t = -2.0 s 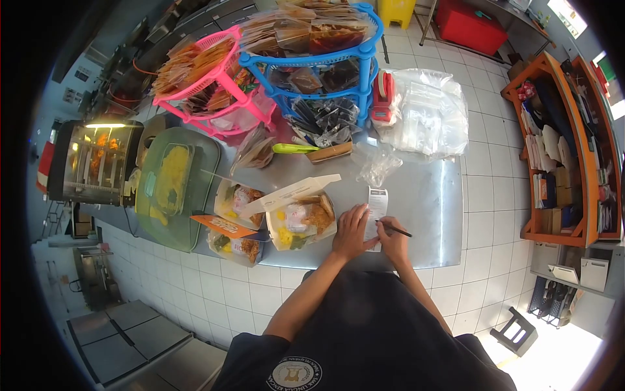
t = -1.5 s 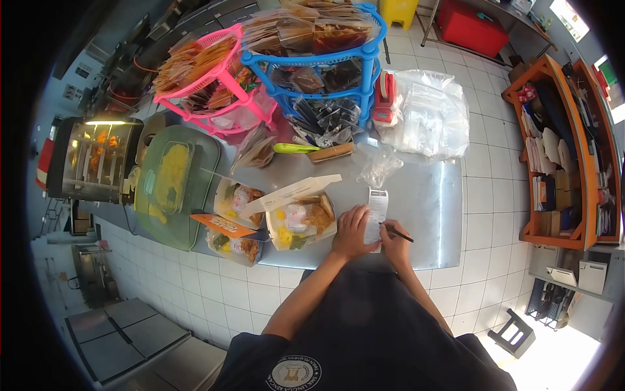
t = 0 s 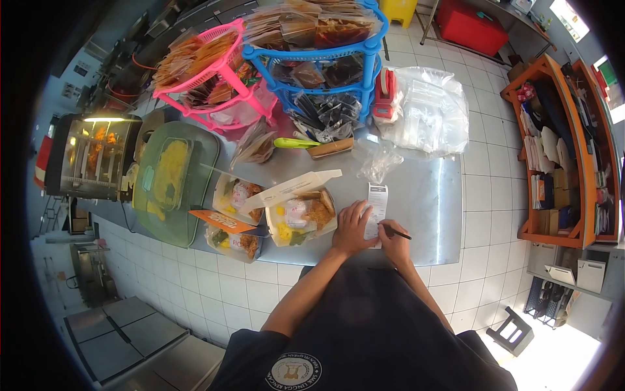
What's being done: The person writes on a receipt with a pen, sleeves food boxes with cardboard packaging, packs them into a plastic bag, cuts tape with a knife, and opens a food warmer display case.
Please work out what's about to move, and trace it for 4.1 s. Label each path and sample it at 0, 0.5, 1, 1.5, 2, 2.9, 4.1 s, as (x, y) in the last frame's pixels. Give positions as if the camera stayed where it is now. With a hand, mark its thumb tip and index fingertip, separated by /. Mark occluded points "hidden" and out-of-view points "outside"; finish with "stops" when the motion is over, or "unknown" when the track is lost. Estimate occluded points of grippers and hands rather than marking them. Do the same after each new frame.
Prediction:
black pen: (396, 233) (393, 232) (388, 232) (397, 237) (410, 225) (392, 183) (392, 183)
white paper receipt: (376, 213) (377, 213) (376, 213) (376, 213) (376, 213) (353, 228) (393, 208)
orange Mang Katsu food box: (301, 215) (301, 215) (301, 215) (301, 215) (301, 215) (303, 213) (325, 211)
left hand: (378, 235)/(370, 208) (379, 236)/(369, 207) (379, 237)/(369, 207) (380, 238)/(369, 207) (383, 242)/(369, 208) (279, 224)/(278, 210) (329, 237)/(334, 211)
right hand: (381, 227)/(382, 224) (377, 229)/(378, 225) (374, 229)/(375, 224) (381, 231)/(382, 226) (389, 228)/(393, 227) (315, 244)/(322, 229) (378, 215)/(386, 208)

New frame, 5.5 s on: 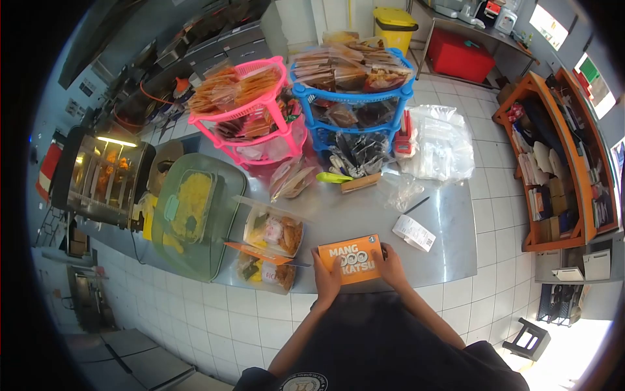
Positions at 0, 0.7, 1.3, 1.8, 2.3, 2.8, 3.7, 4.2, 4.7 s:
orange Mang Katsu food box: (352, 260) (353, 260) (352, 263) (350, 263) (353, 251) (353, 255) (349, 240) stops
left hand: (339, 259)/(316, 249) (330, 266)/(328, 256) (333, 273)/(324, 256) (337, 275)/(332, 255) (343, 273)/(347, 258) (353, 274)/(354, 264) (364, 259)/(361, 256) (362, 258)/(359, 255) (354, 260)/(353, 251)
right hand: (375, 252)/(381, 244) (380, 250)/(384, 253) (381, 247)/(381, 253) (367, 263)/(370, 243) (374, 270)/(365, 252) (389, 228)/(387, 222) (404, 149)/(405, 150) (412, 160)/(410, 162) (361, 256)/(363, 260)

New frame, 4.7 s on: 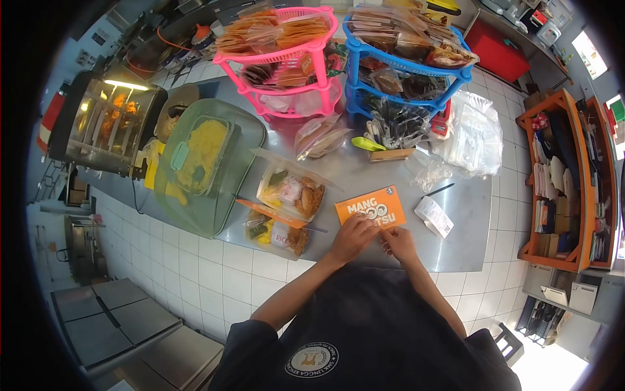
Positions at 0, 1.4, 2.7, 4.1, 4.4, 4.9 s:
orange Mang Katsu food box: (277, 233) (273, 235) (274, 236) (276, 231) (298, 238) (314, 237)
left hand: (375, 235)/(376, 226) (265, 243)/(245, 213) (251, 230)/(251, 216) (266, 251)/(275, 239) (295, 260)/(304, 252) (321, 260)/(326, 249)
right hand: (381, 231)/(381, 236) (289, 260)/(288, 249) (296, 239)/(299, 242) (369, 204)/(370, 201) (445, 131)/(451, 129) (439, 133)/(438, 136)

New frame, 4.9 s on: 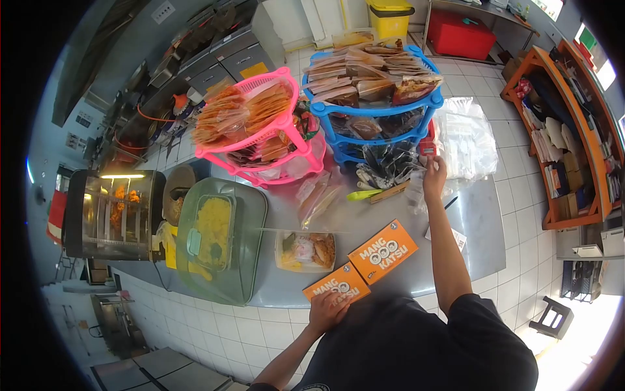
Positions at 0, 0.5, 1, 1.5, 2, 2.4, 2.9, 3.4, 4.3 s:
orange Mang Katsu food box: (337, 287) (337, 287) (339, 286) (340, 285) (312, 293) (296, 298) stops
left hand: (348, 306)/(350, 297) (347, 307)/(349, 297) (342, 309)/(338, 304) (340, 314)/(338, 306) (312, 317)/(308, 312) (291, 279)/(287, 273) (295, 262)/(273, 242) (270, 254)/(276, 250) (275, 258)/(275, 251)
right hand: (429, 155)/(429, 157) (439, 158)/(436, 159) (346, 306)/(348, 312) (351, 303)/(354, 304) (348, 279)/(357, 270) (316, 256)/(312, 252) (321, 270)/(327, 252) (317, 236)/(328, 241) (324, 241)/(330, 242)

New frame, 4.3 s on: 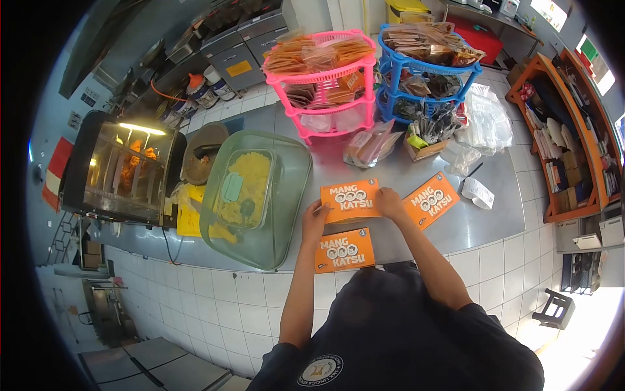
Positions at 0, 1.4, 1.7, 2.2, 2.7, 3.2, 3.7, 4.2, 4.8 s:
left hand: (328, 204)/(324, 200) (344, 222)/(346, 202) (353, 223)/(352, 203) (368, 210)/(365, 199) (368, 210)/(367, 197) (366, 209)/(364, 197) (362, 209)/(360, 199) (368, 209)/(363, 202) (482, 183)/(477, 175)
right hand: (376, 189)/(379, 193) (373, 219)/(366, 201) (387, 210)/(386, 201) (464, 115)/(465, 116) (463, 116)/(463, 120) (478, 126)/(475, 127) (363, 205)/(363, 211) (365, 214)/(372, 216) (494, 133)/(495, 131)

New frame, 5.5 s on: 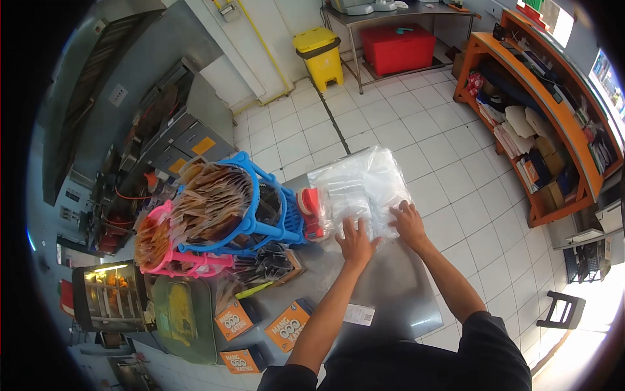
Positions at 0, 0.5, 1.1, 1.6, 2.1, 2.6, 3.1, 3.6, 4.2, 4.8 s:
clear plastic bag: (379, 195) (375, 199) (327, 299) (327, 347) (301, 372) (276, 379) (275, 384) outside (268, 379) (277, 366)
left hand: (378, 238)/(359, 219) (383, 234)/(371, 212) (283, 302)/(313, 265) (281, 357)/(284, 348) outside outside outside outside outside outside
right hand: (397, 221)/(393, 212) (380, 230)/(373, 224) (386, 311)/(377, 312) (307, 363)/(293, 348) outside outside outside (299, 362)/(300, 362) outside (286, 368)/(280, 363)

